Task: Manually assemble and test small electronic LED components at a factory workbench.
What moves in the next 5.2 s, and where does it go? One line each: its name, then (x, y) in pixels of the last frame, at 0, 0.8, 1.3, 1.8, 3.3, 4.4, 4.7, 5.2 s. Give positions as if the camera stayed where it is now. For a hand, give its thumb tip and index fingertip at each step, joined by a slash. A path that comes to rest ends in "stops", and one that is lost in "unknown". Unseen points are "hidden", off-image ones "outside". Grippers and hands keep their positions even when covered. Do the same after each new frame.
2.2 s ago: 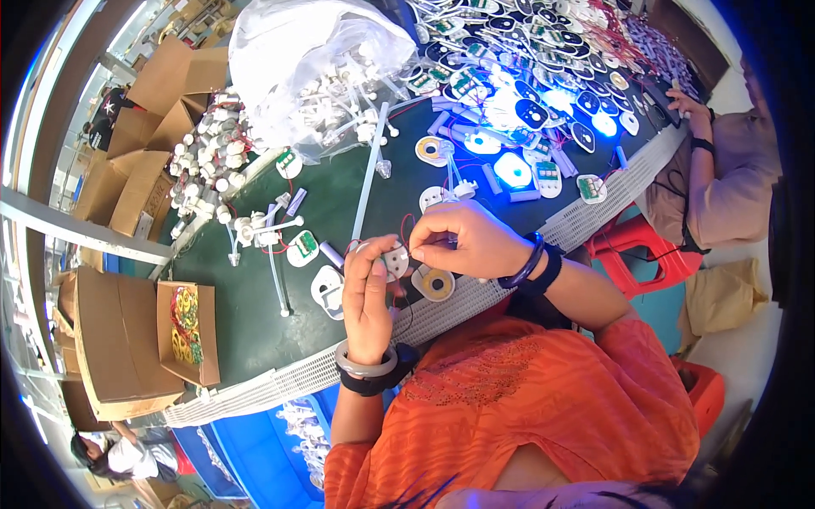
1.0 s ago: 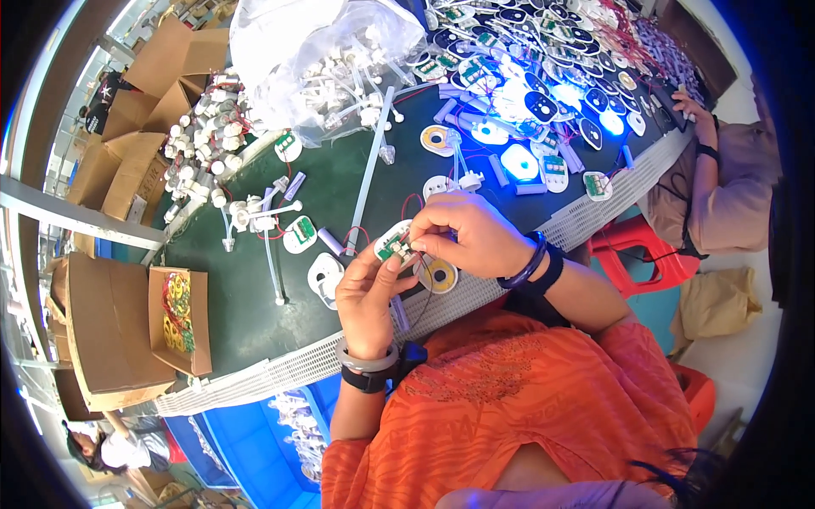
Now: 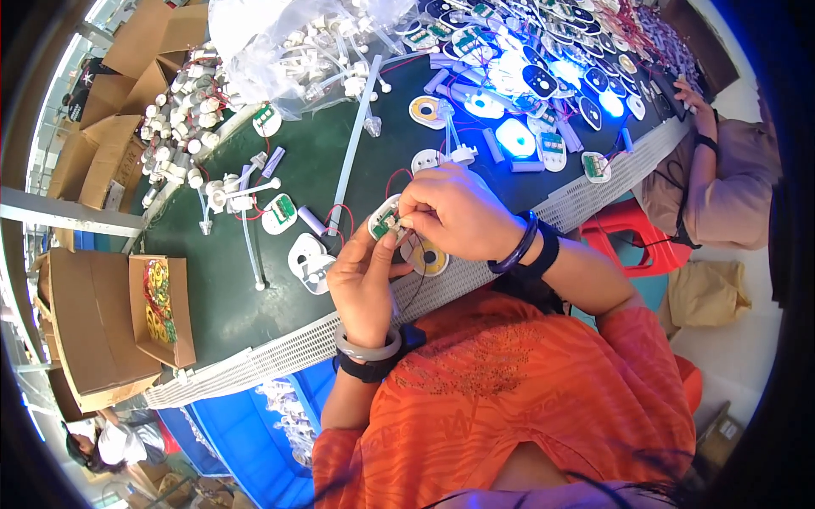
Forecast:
white oval panel with green circuit board: (386, 219) (394, 212) (388, 214) (386, 212) (312, 88) (310, 58) (317, 67) (180, 209)
wired LED ring disc: (427, 256) (427, 256) (427, 256) (427, 256) (419, 205) hidden hidden hidden
left hand: (390, 234)/(386, 213) (396, 228)/(387, 203) (388, 230)/(381, 207) (380, 230)/(370, 205) (286, 106)/(282, 77) (286, 47)/outside (275, 50)/outside (212, 210)/(260, 152)
right hand: (412, 216)/(415, 214) (423, 214)/(425, 213) (416, 222)/(415, 221) (412, 227)/(409, 222) (466, 201)/(456, 186) (351, 102)/(299, 115) (345, 116)/(313, 135) (325, 206)/(306, 176)

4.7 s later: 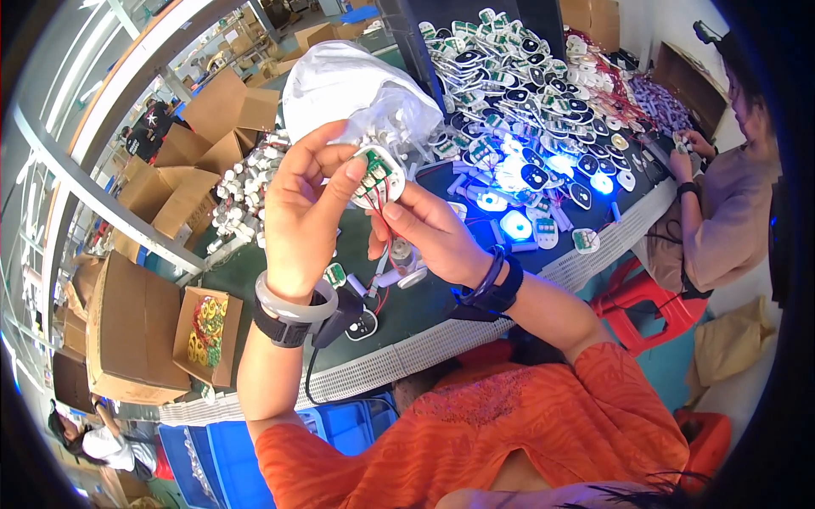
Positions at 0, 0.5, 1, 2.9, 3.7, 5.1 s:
white oval panel with green circuit board: (376, 176) (290, 238) (160, 432) hidden hidden hidden
white and black panel with green circuit board: (362, 324) (362, 324) (362, 324) (363, 322) (345, 314) (360, 293)
wired LED ring disc: hidden hidden (345, 307) hidden (427, 308) hidden
left hand: (357, 165)/(345, 132) (314, 240)/(341, 218) (179, 417)/(179, 428) (360, 309)/(372, 294) (350, 306)/(357, 289) (397, 294)/(386, 282)
right hand: (389, 204)/(370, 214) (374, 256)/(364, 238) (424, 298)/(418, 297) (402, 289)/(408, 283) (387, 285)/(384, 282) (431, 292)/(428, 289)

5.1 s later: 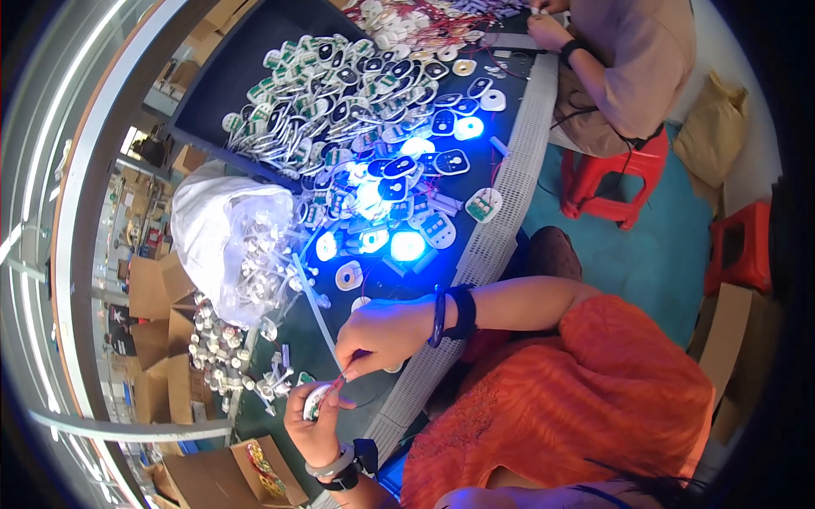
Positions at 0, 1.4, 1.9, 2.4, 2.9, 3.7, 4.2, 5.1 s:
white and black panel with green circuit board: (316, 401) (340, 396) (368, 413) (368, 412) (371, 414) (369, 412) (357, 419) (358, 395)
small pump motor with clear tubes: (270, 386) (270, 386) (270, 386) (283, 369) (217, 332) (295, 342) (297, 369) (308, 357)
left hand: (334, 392)/(323, 386) (349, 398)/(332, 389) (368, 412)/(364, 402) (367, 411)/(360, 401) (371, 411)/(362, 401) (372, 413)/(364, 405) (347, 415)/(344, 404) (361, 380)/(360, 375)
right hand: (356, 376)/(357, 370) (347, 383)/(352, 375) (307, 373)/(309, 362) (275, 384)/(280, 367) (197, 339)/(200, 336) (264, 346)/(251, 339) (304, 329)/(316, 328) (370, 376)/(358, 374)

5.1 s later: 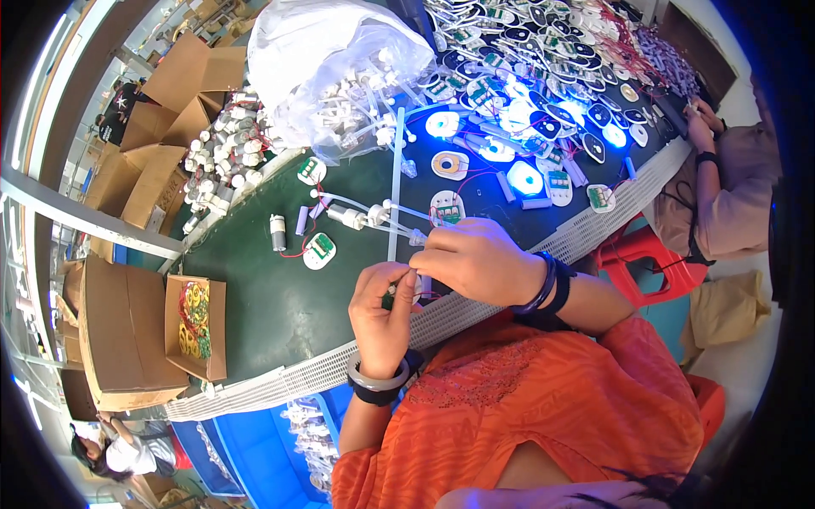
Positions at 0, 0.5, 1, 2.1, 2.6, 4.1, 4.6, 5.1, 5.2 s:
white and black panel with green circuit board: (400, 291) (395, 269) (408, 268) (411, 278) (409, 277) (441, 202) (401, 174) (406, 128) (395, 140)
wired LED ring disc: (447, 257) (447, 257) (447, 257) (447, 257) (447, 257) (447, 257) (446, 254) (444, 181) (449, 179)
small pump motor with clear tubes: (350, 218) (350, 218) (350, 218) (350, 218) (350, 218) (485, 245) (453, 230) (440, 207) (432, 201)
left hand: (412, 276)/(413, 269) (403, 277)/(378, 245) (412, 283)/(404, 257) (412, 290)/(404, 270) (414, 290)/(404, 269) (427, 212)/(427, 187) (376, 188)/(366, 153) (354, 153)/(360, 100) (343, 162)/(341, 99)
right hand: (432, 277)/(420, 268) (429, 272)/(429, 266) (429, 264)/(429, 262) (426, 274)/(428, 267) (428, 276)/(429, 277) (476, 242)/(472, 223) (469, 271)/(448, 205) (445, 246)/(421, 194) (456, 232)/(432, 180)

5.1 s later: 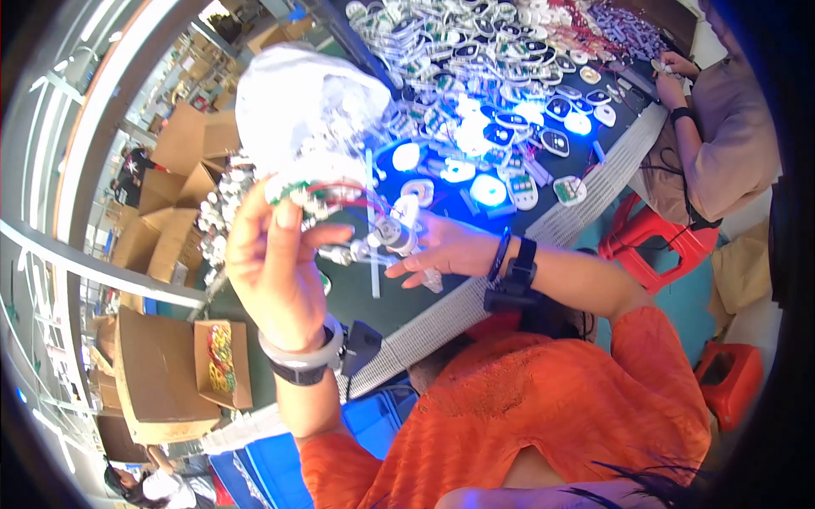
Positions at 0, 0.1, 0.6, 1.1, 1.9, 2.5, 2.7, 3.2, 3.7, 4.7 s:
white and black panel with green circuit board: (312, 187) (306, 197) (254, 248) (283, 241) (532, 211) (615, 229) (671, 232) (711, 319) (751, 321) hidden
wired LED ring disc: (406, 210) (409, 206) (423, 209) (463, 194) (627, 234) (656, 263) (685, 285) (673, 398) hidden hidden
small pump motor with clear tubes: (392, 234) (385, 230) (356, 273) (374, 260) (568, 252) (610, 277) (649, 289) (673, 363) (729, 317) hidden
left hand: (278, 213)/(278, 176) (273, 220)/(267, 179) (237, 266)/(232, 242) (264, 255)/(263, 237) (516, 207)/(517, 190) (611, 221)/(606, 209) (673, 220)/(666, 210) (712, 310)/(714, 308) (758, 308)/(758, 311) unknown
right hand: (408, 266)/(387, 225) (414, 253)/(392, 212) (426, 210)/(406, 211) (481, 190)/(453, 200) (631, 242)/(622, 231) (663, 270)/(652, 274) (695, 290)/(679, 292) (677, 408)/(667, 403) (593, 458)/(587, 453) (526, 437)/(527, 429)

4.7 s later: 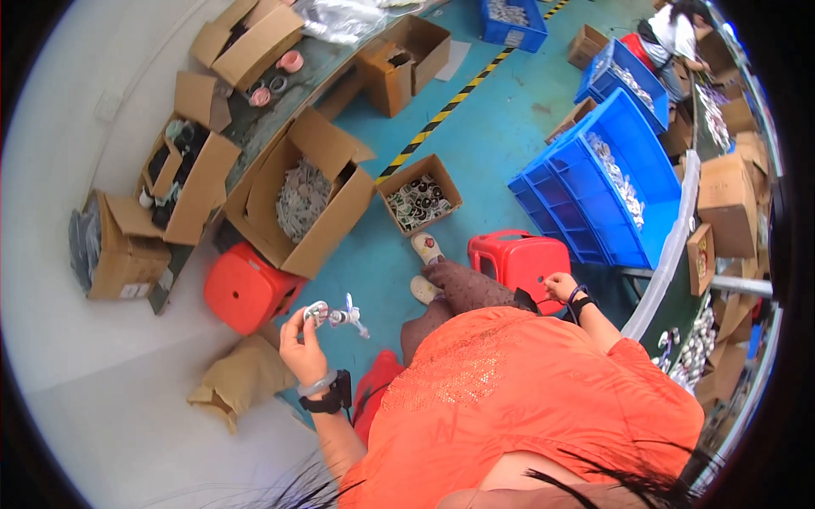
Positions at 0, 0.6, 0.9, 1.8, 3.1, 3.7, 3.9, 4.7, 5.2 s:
white and black panel with green circuit board: (316, 313) (451, 207) (503, 113) (560, 7) outside outside outside outside outside
small pump motor with clear tubes: (341, 317) hidden hidden hidden outside outside outside hidden hidden
left hand: (310, 320)/(305, 310) (442, 207)/(446, 194) (498, 109)/(497, 100) (560, 9)/(558, 5) outside outside outside outside outside
right hand: (545, 279)/(544, 283) (450, 232)/(439, 214) (506, 129)/(498, 135) (559, 9)/(553, 15) outside outside outside outside outside

